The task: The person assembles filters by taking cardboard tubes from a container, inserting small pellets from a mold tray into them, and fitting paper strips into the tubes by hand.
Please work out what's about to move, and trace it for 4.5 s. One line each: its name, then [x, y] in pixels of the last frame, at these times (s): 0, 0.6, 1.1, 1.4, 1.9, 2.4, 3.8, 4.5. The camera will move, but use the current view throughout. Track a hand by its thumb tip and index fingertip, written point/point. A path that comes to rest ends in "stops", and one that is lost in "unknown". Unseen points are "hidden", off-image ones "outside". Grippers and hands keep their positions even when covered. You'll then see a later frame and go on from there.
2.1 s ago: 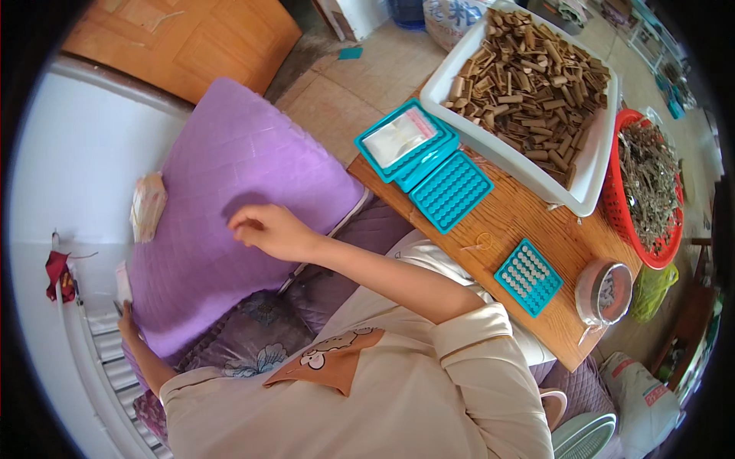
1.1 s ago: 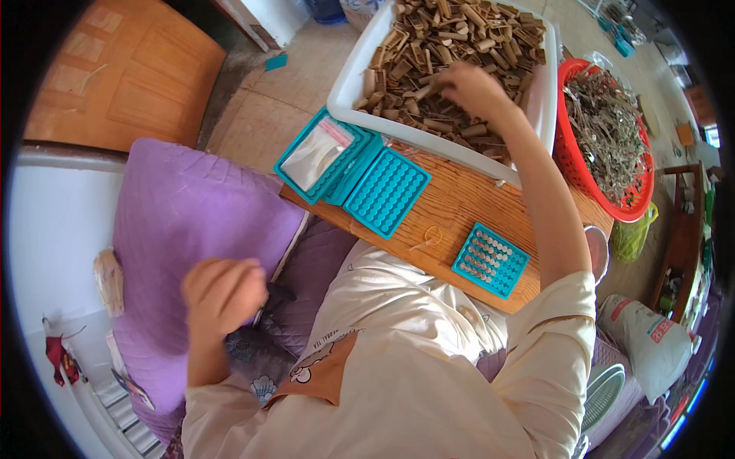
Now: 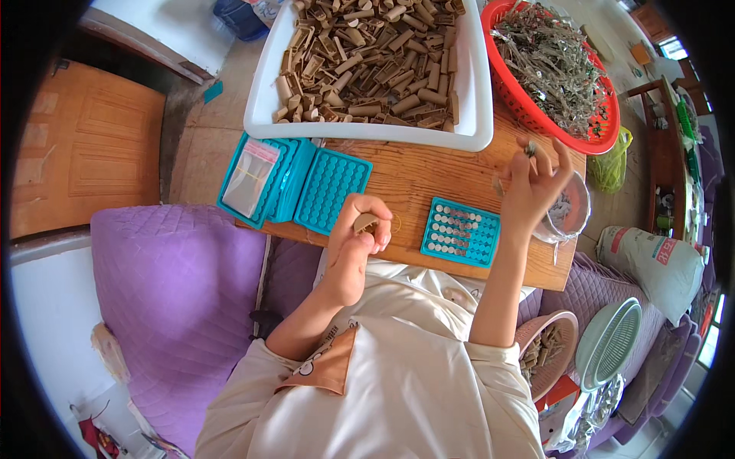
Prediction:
brown half-tube casing: [366, 224] [392, 252] [390, 247] [384, 223] [406, 220] [405, 207] [435, 244] [429, 246]
wire bundle with small circuit board: [527, 151] [438, 244] [438, 241] [441, 226] [415, 229] [408, 211] [434, 237] [429, 239]
left hand: [367, 236]/[386, 210] [435, 259]/[437, 231] [435, 255]/[430, 225] [350, 205]/[406, 196] [411, 243]/[408, 190] [397, 205]/[407, 179] [439, 249]/[442, 227] [431, 241]/[438, 230]
right hand: [517, 155]/[545, 140] [437, 249]/[450, 235] [436, 241]/[456, 226] [432, 235]/[447, 224] [422, 235]/[431, 233] [433, 229]/[437, 214] [449, 247]/[450, 239] [478, 226]/[483, 215]

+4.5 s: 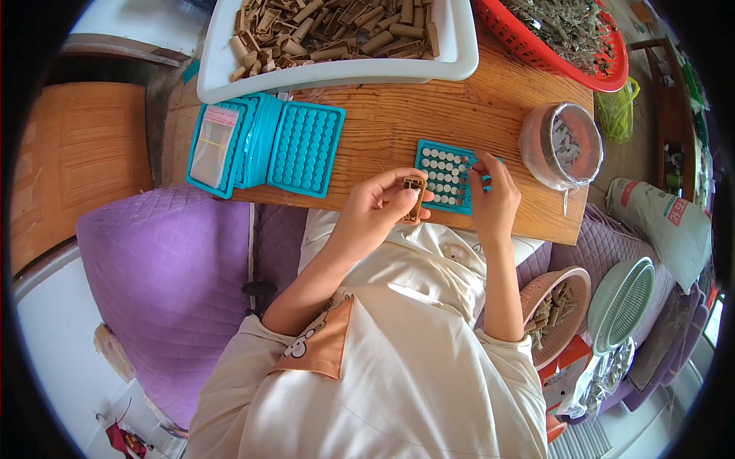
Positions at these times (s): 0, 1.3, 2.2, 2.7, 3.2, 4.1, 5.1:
brown half-tube casing: [413, 197] [403, 199] [412, 197] [411, 196] [396, 193] [342, 156] [360, 123]
wire bundle with small circuit board: [413, 188] [404, 190] [411, 190] hidden hidden hidden [358, 119]
left hand: [414, 191]/[424, 178] [405, 193]/[417, 185] [412, 199]/[419, 180] [412, 204]/[417, 183] [397, 200]/[410, 183] [343, 172]/[350, 132] [342, 121]/[351, 90]
right hand: [474, 172]/[478, 158] [472, 157]/[471, 144] [427, 200]/[427, 188] [425, 198]/[424, 190] [405, 179]/[385, 138] outside [429, 134]/[436, 106]

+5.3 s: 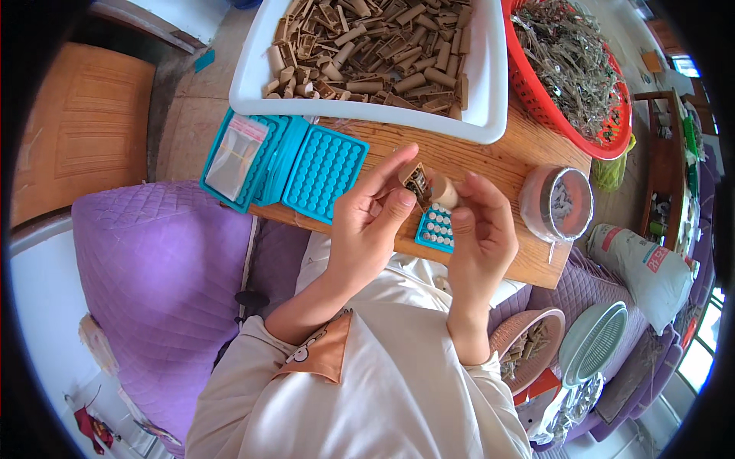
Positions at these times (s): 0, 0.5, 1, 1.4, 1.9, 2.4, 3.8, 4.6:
brown half-tube casing: [415, 181] [438, 207] [477, 221] [457, 225] [473, 235] [477, 250] [477, 255] hidden
brown half-tube cover: [443, 193] [444, 213] [477, 228] [460, 227] [475, 239] [480, 252] [479, 256] hidden
wire bundle with small circuit board: [418, 184] [401, 169] hidden hidden hidden hidden hidden hidden
left hand: [412, 192]/[410, 148] [452, 230]/[445, 185] [485, 235]/[488, 219] [448, 206]/[467, 202] [470, 232]/[483, 214] [470, 230]/[488, 224] [484, 241]/[492, 235] [400, 51]/[399, 43]
right hand: [454, 209]/[467, 181] [439, 219]/[454, 198] [450, 234]/[460, 223] [561, 210]/[560, 200] [554, 185]/[557, 178] [504, 231]/[505, 227] [496, 249]/[499, 247] [595, 305]/[605, 286]

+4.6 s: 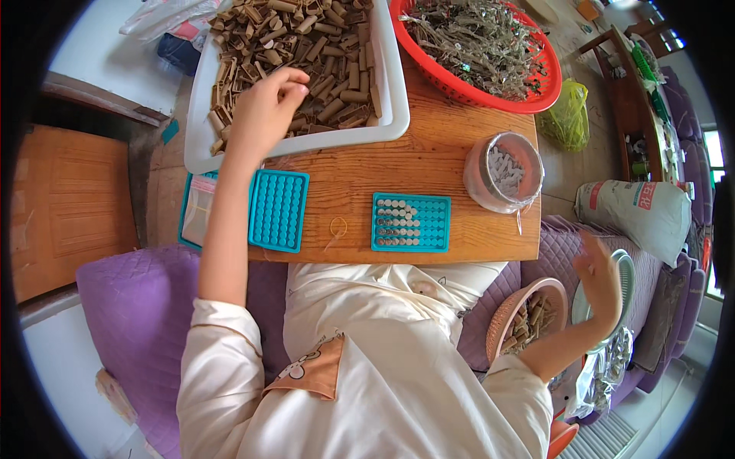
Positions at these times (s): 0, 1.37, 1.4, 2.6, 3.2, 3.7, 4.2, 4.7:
brown half-tube casing: hidden hidden hidden [365, 215] [359, 221] [377, 231] [389, 238] [384, 220]
wire bundle with small circuit board: hidden hidden hidden [416, 209] [416, 217] [395, 237] [399, 246] [390, 222]
left hand: [302, 87]/[303, 81] [317, 96]/[315, 84] [316, 98]/[313, 87] [413, 221]/[408, 191] [399, 218]/[394, 191] [392, 255]/[376, 195] [389, 273]/[391, 209] [377, 217]/[386, 186]
right hand: [580, 258]/[583, 235] outside outside [431, 220]/[426, 194] [424, 226]/[432, 206] [403, 247]/[408, 240] [401, 257]/[412, 252] [405, 239]/[415, 220]

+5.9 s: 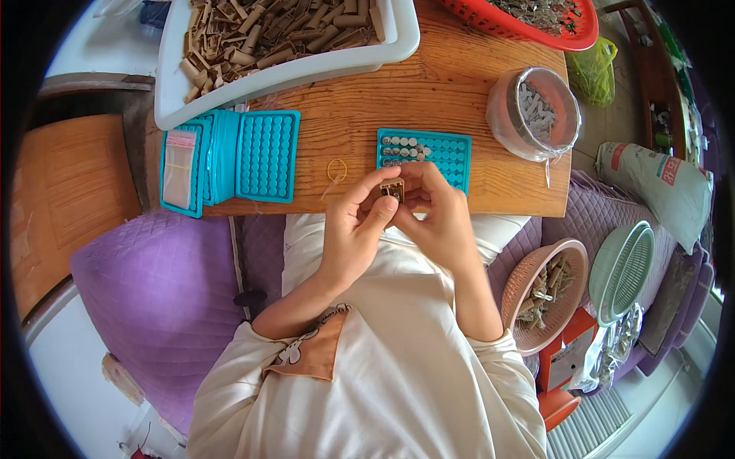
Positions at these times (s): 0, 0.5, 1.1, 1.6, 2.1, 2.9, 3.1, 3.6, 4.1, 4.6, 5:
brown half-tube casing: [392, 193] [369, 196] [380, 194] [385, 202] [386, 207] [379, 201] [378, 200] [359, 188] [326, 165] [320, 172] [328, 177]
wire bundle with small circuit board: [392, 190] [370, 189] [378, 181] [385, 190] [383, 189] [379, 189] [379, 189] hidden hidden hidden hidden
left hand: [391, 197]/[394, 170] [367, 194]/[370, 163] [378, 187]/[386, 166] [388, 193]/[395, 176] [396, 203]/[401, 183] [380, 196]/[388, 175] [381, 198]/[388, 175] [368, 196]/[376, 176] [325, 170]/[333, 149] [325, 181]/[330, 156] [333, 184]/[338, 157]
right hand: [394, 202]/[403, 172] [439, 166]/[442, 154] [398, 196]/[394, 188] [441, 176]/[441, 167] [406, 203]/[399, 196] [396, 191]/[401, 183] [392, 194]/[393, 187] [375, 179]/[355, 142] [253, 44]/[257, 35] outside [209, 22]/[205, 19]

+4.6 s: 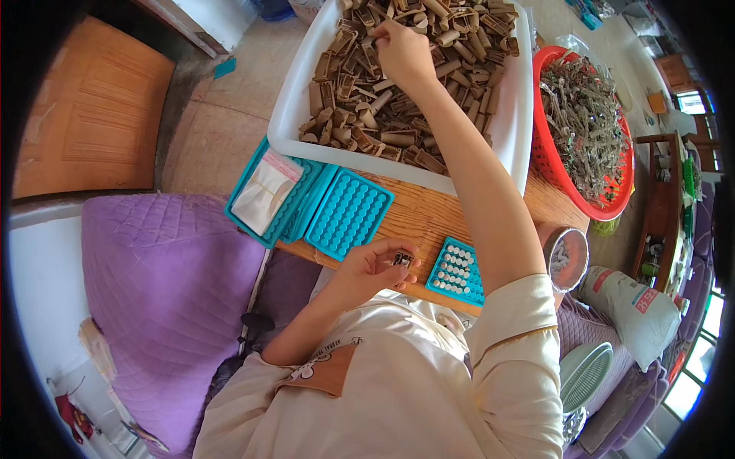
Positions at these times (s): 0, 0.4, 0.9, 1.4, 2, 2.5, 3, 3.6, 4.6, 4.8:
brown half-tube casing: [402, 260] [411, 269] [402, 243] [446, 263] [461, 286] [466, 297] [453, 282] [458, 290] [477, 314] [476, 316]
brown half-tube cover: hidden hidden [435, 82] [455, 265] [472, 289] [465, 306] [451, 290] [455, 298] [480, 317] [479, 319]
wire bundle with small circuit board: hidden hidden [402, 239] [447, 271] [453, 258] [468, 258] [461, 264] [451, 271] hidden hidden
left hand: [405, 271]/[414, 251] [414, 278]/[422, 256] [394, 239]/[405, 218] [445, 279]/[452, 243] [466, 302]/[471, 269] [475, 317]/[479, 288] [457, 307]/[463, 269] [464, 310]/[465, 281] [481, 304]/[490, 297] [484, 309]/[490, 301]
right hand: [382, 42]/[377, 35] [339, 51]/[335, 44] [429, 108]/[439, 82] [451, 281]/[464, 263] [457, 299]/[475, 285] [448, 306]/[458, 293] [506, 285]/[511, 271] [562, 244]/[562, 235] [506, 321]/[516, 310] [497, 319]/[502, 311]

